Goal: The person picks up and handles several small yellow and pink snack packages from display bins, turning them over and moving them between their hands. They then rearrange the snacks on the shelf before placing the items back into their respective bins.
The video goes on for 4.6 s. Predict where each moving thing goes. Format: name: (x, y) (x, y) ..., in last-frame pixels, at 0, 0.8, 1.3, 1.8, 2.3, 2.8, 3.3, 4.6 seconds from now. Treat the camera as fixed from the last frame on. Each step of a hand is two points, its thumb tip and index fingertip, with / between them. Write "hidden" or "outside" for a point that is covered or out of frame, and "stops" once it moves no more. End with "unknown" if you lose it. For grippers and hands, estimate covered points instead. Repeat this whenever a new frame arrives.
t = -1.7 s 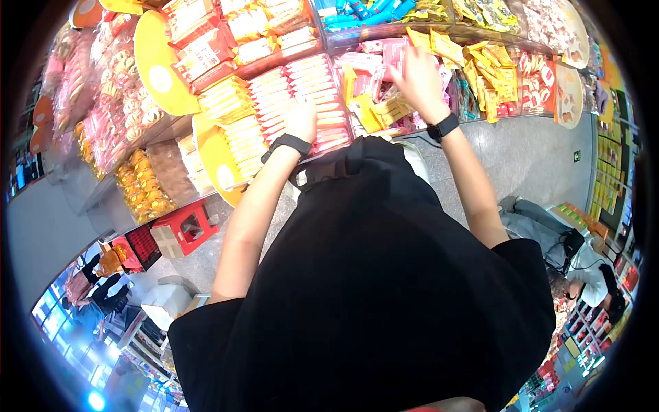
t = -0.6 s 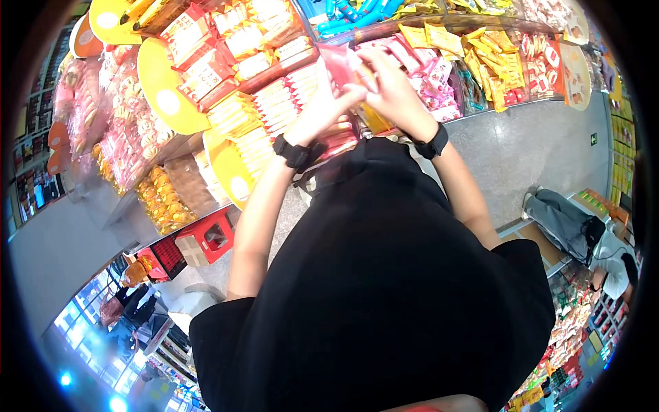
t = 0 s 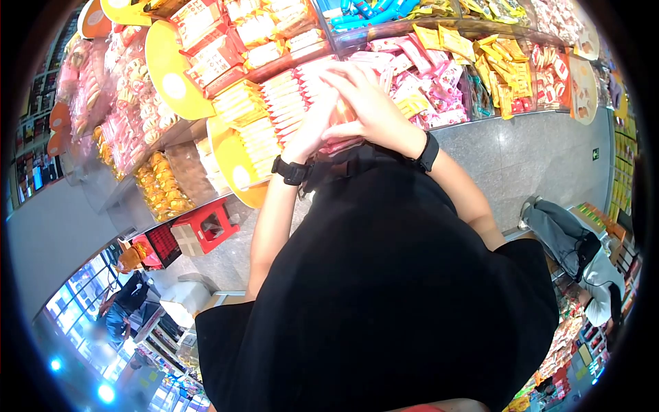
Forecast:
stack of pink snack packets: (343, 105) (296, 94) (326, 100) (328, 104) (320, 93) (316, 90) (327, 91) (354, 121)
pink snack packet: (371, 60) (367, 52) (347, 92) (346, 105) (340, 89) (322, 90) hidden hidden
left hand: (325, 82)/(343, 79) (311, 101)/(316, 94) (323, 86)/(335, 90) (331, 90)/(346, 96) (302, 84)/(328, 81) (293, 80)/(319, 71) (332, 105)/(327, 77) (354, 139)/(350, 107)
right hand: (329, 132)/(325, 71) (387, 48)/(387, 44) (357, 74)/(351, 65) (355, 77)/(354, 69) (365, 82)/(355, 71) (345, 100)/(350, 101) (345, 90)/(336, 56) (360, 132)/(354, 105)

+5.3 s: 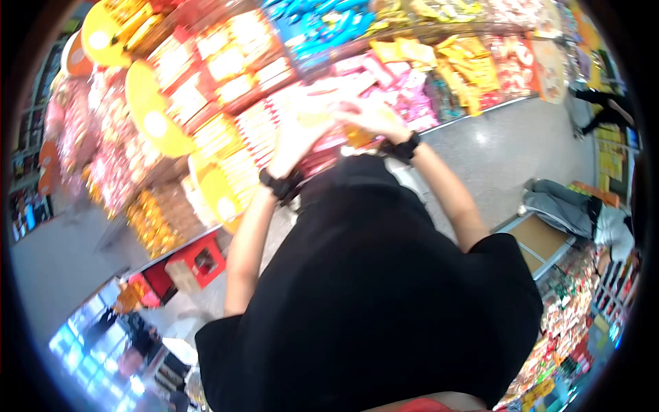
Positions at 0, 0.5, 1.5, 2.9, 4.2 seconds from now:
stack of pink snack packets: (319, 108) (350, 97) (302, 150) (315, 155) (302, 161)
left hand: (331, 122)/(318, 103) (329, 116)/(302, 105) (309, 156)/(299, 138) (318, 160)/(315, 156) (305, 162)/(302, 157)
right hand: (335, 113)/(332, 101) (334, 107)/(328, 98) (319, 157)/(315, 133) (330, 158)/(325, 143) (330, 161)/(333, 149)

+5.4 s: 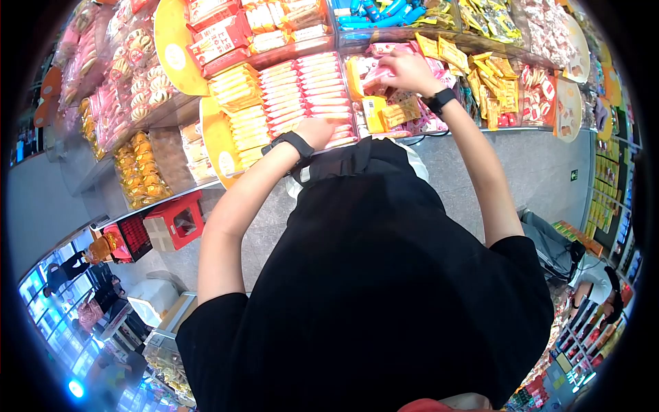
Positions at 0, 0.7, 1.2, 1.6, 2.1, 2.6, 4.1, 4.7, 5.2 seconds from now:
pink snack packet: (377, 78) (348, 99) (341, 98) (333, 108) (326, 114) (333, 114) (345, 115) stops
left hand: (331, 130)/(326, 129) (326, 137)/(328, 132) (343, 98)/(339, 85) (321, 112)/(319, 105) (316, 121)/(315, 113) (320, 120)/(318, 117) (346, 108)/(341, 102) (341, 110)/(342, 100) (341, 113)/(340, 97)
right hand: (385, 76)/(381, 63) (359, 96)/(359, 101) (345, 99)/(341, 90) (350, 110)/(348, 100) (334, 112)/(331, 105) (345, 116)/(347, 114) (354, 125)/(356, 119) stops

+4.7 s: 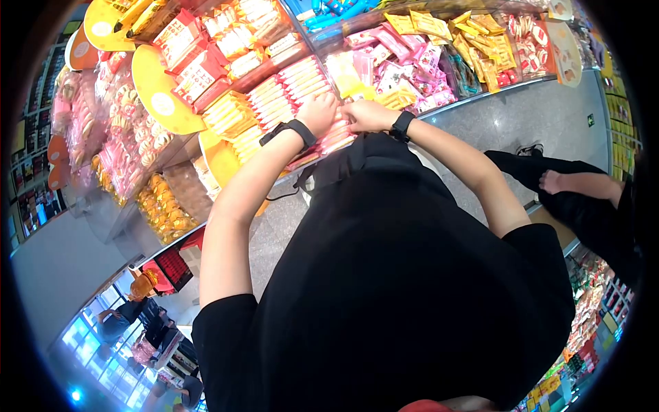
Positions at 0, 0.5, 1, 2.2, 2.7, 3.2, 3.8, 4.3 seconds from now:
pink snack packet: (364, 66) (364, 66) (364, 66) (365, 68) (355, 51) (334, 85) (349, 77) (309, 97)
left hand: (333, 111)/(332, 101) (334, 113)/(328, 99) (328, 115)/(324, 99) (326, 143)/(324, 102) (324, 129)/(322, 105) (315, 105)/(314, 105) (317, 103)/(314, 100) (313, 118)/(313, 111)
right hand: (350, 125)/(349, 117) (348, 124)/(349, 116) (346, 115)/(347, 112) (370, 69)/(360, 60) (372, 50)/(364, 42) (342, 81)/(341, 76) (354, 76)/(351, 70) (323, 89)/(316, 84)

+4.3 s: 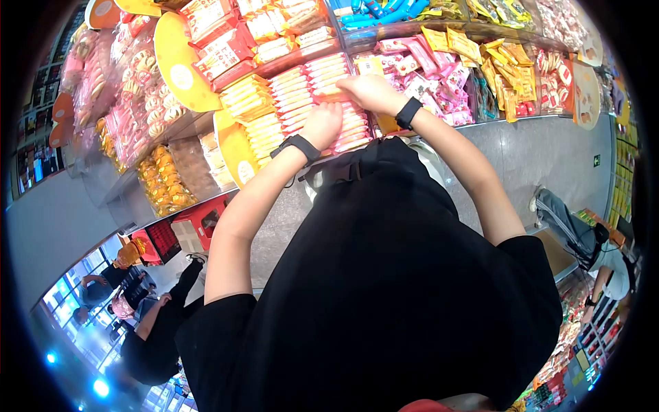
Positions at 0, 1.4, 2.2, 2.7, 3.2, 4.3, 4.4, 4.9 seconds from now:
small bunch of pink snack packets: hidden hidden hidden hidden hidden (432, 40) (431, 42) (362, 77)
left hand: (334, 116)/(334, 109) (340, 128)/(337, 98) (352, 137)/(346, 96) (361, 137)/(354, 100) (367, 130)/(360, 99) (378, 106)/(367, 100) (374, 104)/(366, 100) (351, 93)/(323, 61)
right hand: (350, 90)/(343, 83) (356, 109)/(350, 96) (395, 99)/(396, 90) (406, 115)/(408, 89) (384, 106)/(389, 91) (437, 50)/(445, 41) (434, 51)/(441, 42) (375, 81)/(366, 63)

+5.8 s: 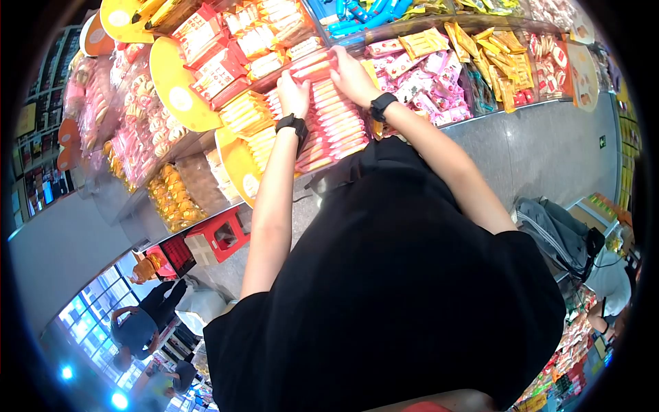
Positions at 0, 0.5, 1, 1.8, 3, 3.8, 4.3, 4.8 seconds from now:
bunch of yellow snack packets: hidden hidden (402, 121) (380, 100) (378, 98) (373, 110) (360, 83) (339, 88)
yellow snack packet: (458, 40) (458, 40) (458, 40) (458, 40) hidden (462, 35) (363, 67) (351, 73)
left hand: (310, 78)/(294, 71) (309, 76)/(293, 74) (322, 88)/(292, 80) (366, 104)/(356, 95) (317, 82)/(285, 72) (369, 108)/(364, 102) (343, 65)/(363, 68) (326, 96)/(321, 77)
right hand: (334, 67)/(334, 50) (359, 58)/(362, 49) (409, 124)/(404, 106) (381, 108)/(382, 97) (380, 100)/(379, 87) (459, 44)/(469, 37) (390, 94)/(378, 65) unknown

